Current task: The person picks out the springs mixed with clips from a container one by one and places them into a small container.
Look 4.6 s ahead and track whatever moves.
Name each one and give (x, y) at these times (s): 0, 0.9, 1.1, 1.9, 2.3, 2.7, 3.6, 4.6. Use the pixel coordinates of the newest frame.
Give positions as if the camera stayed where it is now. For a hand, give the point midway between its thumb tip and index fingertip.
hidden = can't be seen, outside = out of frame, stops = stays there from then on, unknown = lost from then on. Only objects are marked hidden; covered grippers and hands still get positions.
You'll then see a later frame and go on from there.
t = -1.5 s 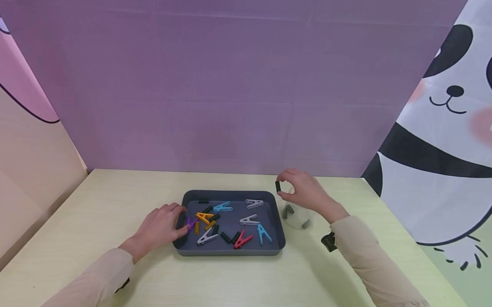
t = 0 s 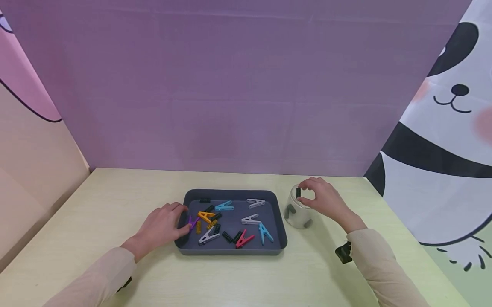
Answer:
black coil spring: (298, 193) (298, 225) stops
right hand: (306, 193) (306, 189) (303, 187) (280, 200) (271, 211) (261, 220) (246, 231) (244, 233)

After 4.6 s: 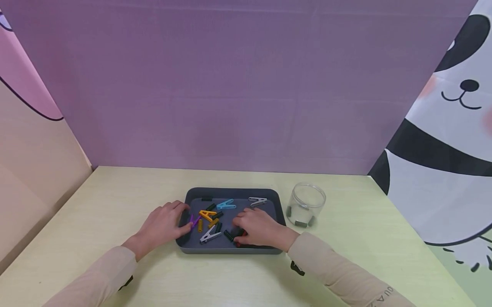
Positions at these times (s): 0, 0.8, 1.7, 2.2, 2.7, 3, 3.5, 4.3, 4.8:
black coil spring: (236, 235) (236, 234) (246, 218) (258, 203) (276, 189) (285, 186) (301, 184) (305, 192) hidden
right hand: (245, 231) (245, 231) (252, 217) (263, 203) (281, 190) (290, 186) (306, 184) (310, 191) (310, 192)

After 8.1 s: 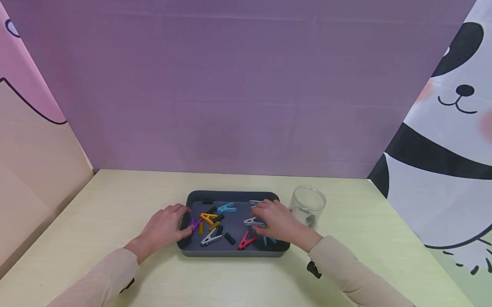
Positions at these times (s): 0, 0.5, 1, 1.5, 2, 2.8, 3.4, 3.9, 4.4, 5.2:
black coil spring: (230, 239) (230, 239) (230, 239) (230, 239) (229, 238) (229, 237) (237, 230) (249, 222) (262, 210) (284, 193)
right hand: (261, 220) (251, 229) (243, 233) (240, 234) (239, 235) (240, 235) (246, 228) (257, 221) (270, 209) (292, 193)

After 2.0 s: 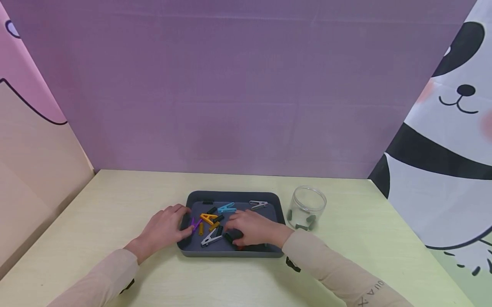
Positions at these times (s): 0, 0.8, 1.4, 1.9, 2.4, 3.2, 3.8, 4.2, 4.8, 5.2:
black coil spring: (229, 238) (229, 237) (237, 230) (249, 222) (262, 210) (284, 193) (301, 191) (304, 195) (303, 197) hidden
right hand: (240, 236) (240, 235) (246, 228) (257, 221) (270, 209) (293, 193) (308, 191) (311, 195) stops

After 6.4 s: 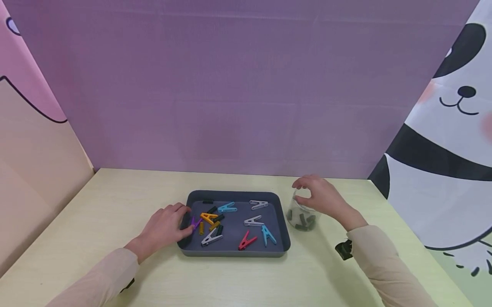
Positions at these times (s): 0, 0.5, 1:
right hand: (301, 192) (286, 200) (271, 208)

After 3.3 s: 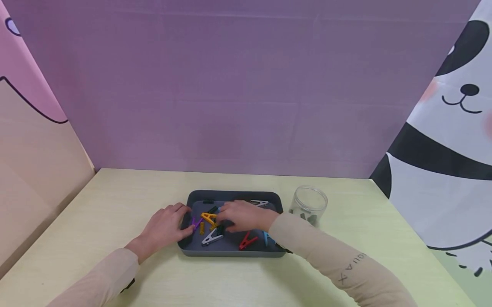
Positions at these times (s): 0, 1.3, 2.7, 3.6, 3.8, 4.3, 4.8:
black coil spring: (221, 230) (220, 230) (257, 207) (289, 193) (296, 191) (306, 195) (308, 201)
right hand: (233, 226) (237, 227) (269, 206) (302, 192) (308, 191) (318, 193) (318, 199)

